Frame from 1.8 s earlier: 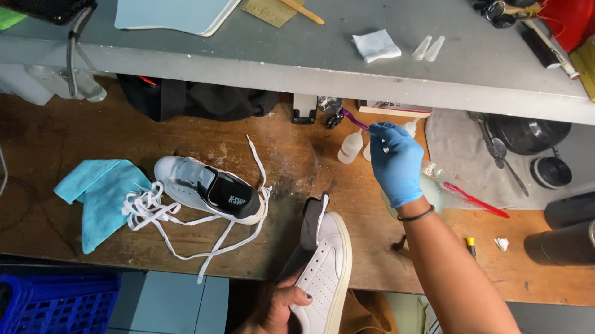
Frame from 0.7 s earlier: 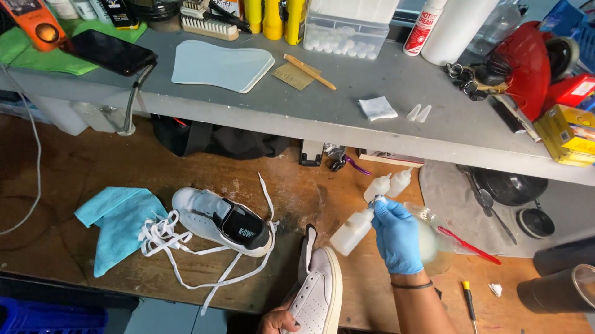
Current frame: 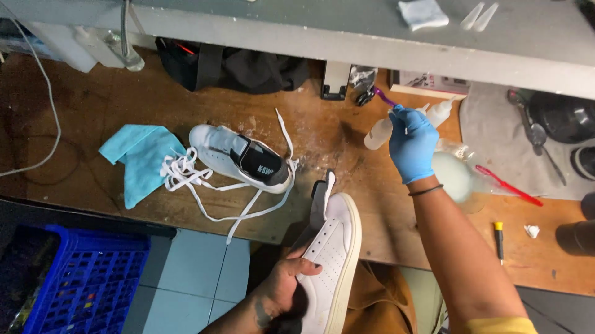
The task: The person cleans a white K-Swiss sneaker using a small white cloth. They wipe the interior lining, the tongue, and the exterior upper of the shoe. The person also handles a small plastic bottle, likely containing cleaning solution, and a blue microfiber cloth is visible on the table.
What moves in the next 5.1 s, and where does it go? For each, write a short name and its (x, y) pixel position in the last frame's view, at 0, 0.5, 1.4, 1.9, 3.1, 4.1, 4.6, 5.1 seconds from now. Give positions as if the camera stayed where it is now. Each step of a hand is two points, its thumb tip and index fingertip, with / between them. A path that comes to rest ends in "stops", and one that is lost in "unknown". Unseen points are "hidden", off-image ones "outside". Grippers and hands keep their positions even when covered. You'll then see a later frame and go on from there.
white unlaced sneaker: (327, 264) (337, 276) (346, 275) (348, 276) (349, 276) stops
small white cloth: (388, 173) (366, 219) (368, 235) (382, 238) (386, 261) (397, 268) (400, 267) (370, 254)
left hand: (314, 270)/(333, 246) (335, 274)/(351, 251) (340, 282)/(359, 248) (340, 282)/(360, 246) (340, 277)/(358, 241) (345, 284)/(360, 243) (350, 286)/(362, 245) (352, 284)/(366, 242)
right hand: (393, 114)/(393, 113) (370, 225)/(370, 219) (377, 237)/(368, 235) (394, 235)/(387, 236) (394, 258)/(391, 253) (401, 271)/(397, 262) (409, 274)/(403, 260) (376, 264)/(374, 253)

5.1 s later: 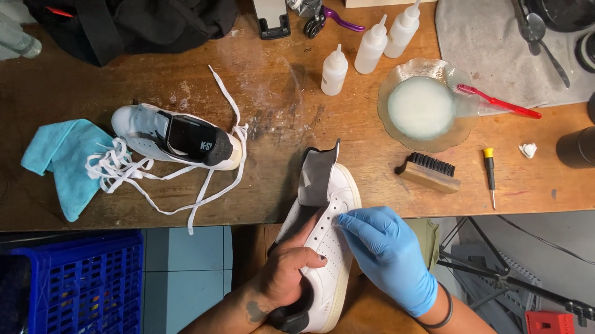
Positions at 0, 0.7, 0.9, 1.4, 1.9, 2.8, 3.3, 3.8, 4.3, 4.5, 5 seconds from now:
small white cloth: (337, 220) (339, 228) (343, 201) (343, 202) (336, 215) (311, 258) (310, 274) (341, 212) (323, 266) (339, 210) (338, 232)
left hand: (320, 259)/(335, 206) (319, 259)/(336, 212) (320, 257)/(338, 216) (316, 257)/(330, 216) (312, 255)/(332, 215) (313, 227)/(340, 209) (312, 228)/(337, 210) (314, 233)/(332, 213) (310, 232)/(333, 212) (312, 233)/(329, 218) (311, 234)/(324, 220)
right hand: (346, 230)/(342, 218) (345, 236)/(344, 225) (349, 205)/(350, 198) (367, 193)/(342, 198) (369, 201)/(337, 209) (334, 264)/(315, 257) (337, 283)/(316, 272) (362, 208)/(343, 209) (347, 268)/(325, 264) (347, 212)/(345, 208) (346, 233)/(344, 227)

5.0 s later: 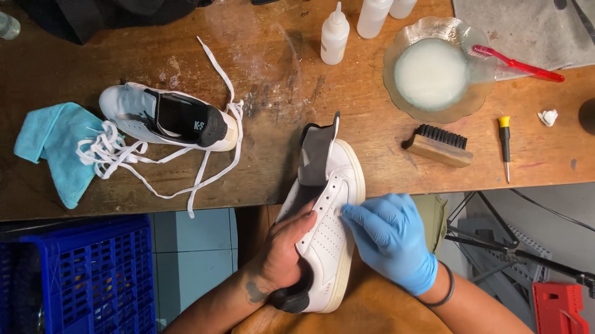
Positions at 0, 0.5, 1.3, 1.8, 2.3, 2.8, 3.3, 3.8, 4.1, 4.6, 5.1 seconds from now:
small white cloth: (340, 212) (334, 241) (336, 196) (332, 247) (316, 282) (330, 244) (318, 255) (326, 279) (320, 270) (335, 297) (328, 276)
left hand: (313, 215)/(326, 200) (311, 216)/(330, 199) (312, 218)/(331, 195) (327, 244)/(344, 246) (302, 219)/(326, 214) (304, 215)/(324, 210) (311, 219)/(334, 230) (314, 218)/(345, 222) (320, 220)/(355, 235) (325, 225)/(355, 230) (325, 228)/(350, 248)
right hand: (349, 213)/(347, 208) (345, 244)/(339, 237) (343, 198)/(345, 192) (340, 252)/(338, 246) (335, 284)/(319, 277) (338, 245)/(336, 238) (339, 265)/(324, 251) (347, 290)/(328, 283) (348, 281)/(326, 268) (356, 311)/(338, 301) (356, 281)/(335, 271)

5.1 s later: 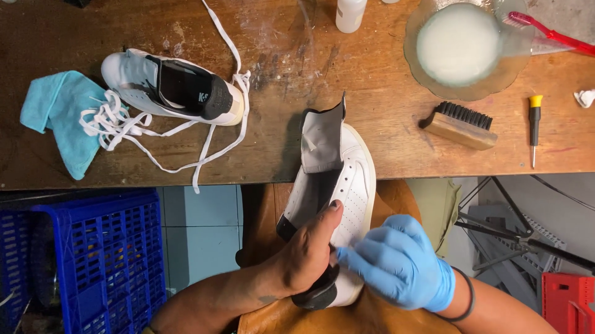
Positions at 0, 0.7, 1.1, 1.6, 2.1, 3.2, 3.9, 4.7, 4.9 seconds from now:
small white cloth: (335, 255) (343, 261) (338, 236) (326, 243) (338, 220) (334, 235) (325, 244) (323, 221) (340, 180)
left hand: (334, 206)/(359, 229) (328, 200)/(357, 192) (323, 204)/(350, 199) (326, 199)/(355, 195) (326, 201)/(360, 204) (314, 202)/(336, 201) (317, 203)/(318, 229) (310, 208)/(324, 201) (311, 200)/(331, 204)
right hand: (363, 262)/(342, 250) (364, 259)/(349, 254) (358, 242)/(342, 233) (353, 258)/(329, 245) (363, 221)/(343, 215) (356, 246)/(340, 232) (353, 255)/(329, 243) (353, 234)/(329, 221) (379, 180)/(343, 179)

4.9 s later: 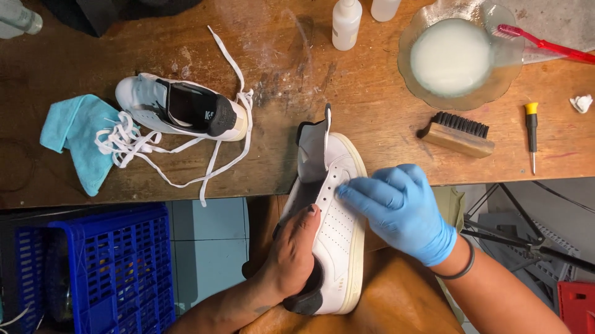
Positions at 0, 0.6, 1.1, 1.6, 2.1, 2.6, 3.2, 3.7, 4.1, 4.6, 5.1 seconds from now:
white unlaced sneaker: (329, 222) (326, 221) (326, 218) (325, 221) (325, 222) (318, 225) (315, 203) stops
small white cloth: (338, 191) (344, 194) (342, 232) (339, 249) (327, 276) (382, 239) (342, 243) (328, 254) (335, 238) (335, 243) (340, 257)
left hand: (312, 211)/(331, 214) (327, 221)/(345, 206) (318, 233)/(308, 242) (318, 224)/(323, 226) (319, 223)/(330, 223) (310, 214)/(333, 190) (323, 206)/(334, 175) (329, 207)/(339, 178) (327, 205)/(338, 173) (332, 206)/(344, 181) (317, 201)/(319, 160)
right hand: (376, 190)/(341, 190) (353, 202)/(350, 191) (374, 231)/(346, 228) (366, 257)/(343, 244) (358, 277)/(330, 269) (393, 239)/(381, 247) (354, 247)/(345, 242) (357, 249)/(331, 249) (355, 236)/(336, 237) (363, 235)/(337, 239) (356, 254)/(342, 252)

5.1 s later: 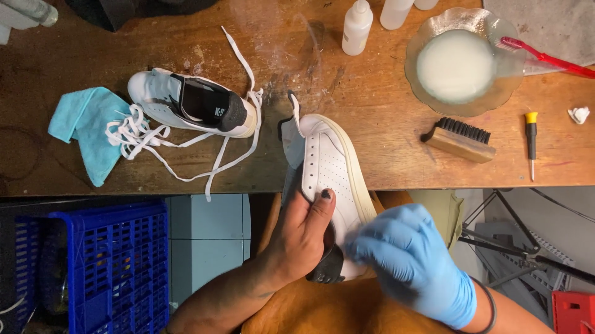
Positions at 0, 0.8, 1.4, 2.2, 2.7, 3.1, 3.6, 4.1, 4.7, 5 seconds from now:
white unlaced sneaker: (328, 196) (332, 196) (333, 196) (333, 193) (333, 193) (334, 200) (334, 221) (331, 224) stops
small white cloth: (347, 250) (350, 268) (359, 243) (355, 268) (358, 248) (353, 281) (378, 278) (344, 289) (347, 259) (343, 273)
left hand: (327, 195)/(330, 157) (324, 190)/(324, 155) (327, 190)/(323, 153) (320, 187)/(313, 152) (327, 192)/(321, 156) (330, 204)/(325, 165) (339, 232)/(349, 197) (334, 239)/(347, 213) (333, 233)/(346, 201) (332, 232)/(343, 199)
right hand: (362, 248)/(349, 245) (372, 274)/(356, 265) (375, 244)/(363, 238) (374, 279)/(364, 266) (377, 245)/(367, 243) (374, 290)/(360, 276) (384, 265)/(382, 275) (363, 283)/(343, 288) (367, 259)/(349, 258) (367, 257)/(346, 272)

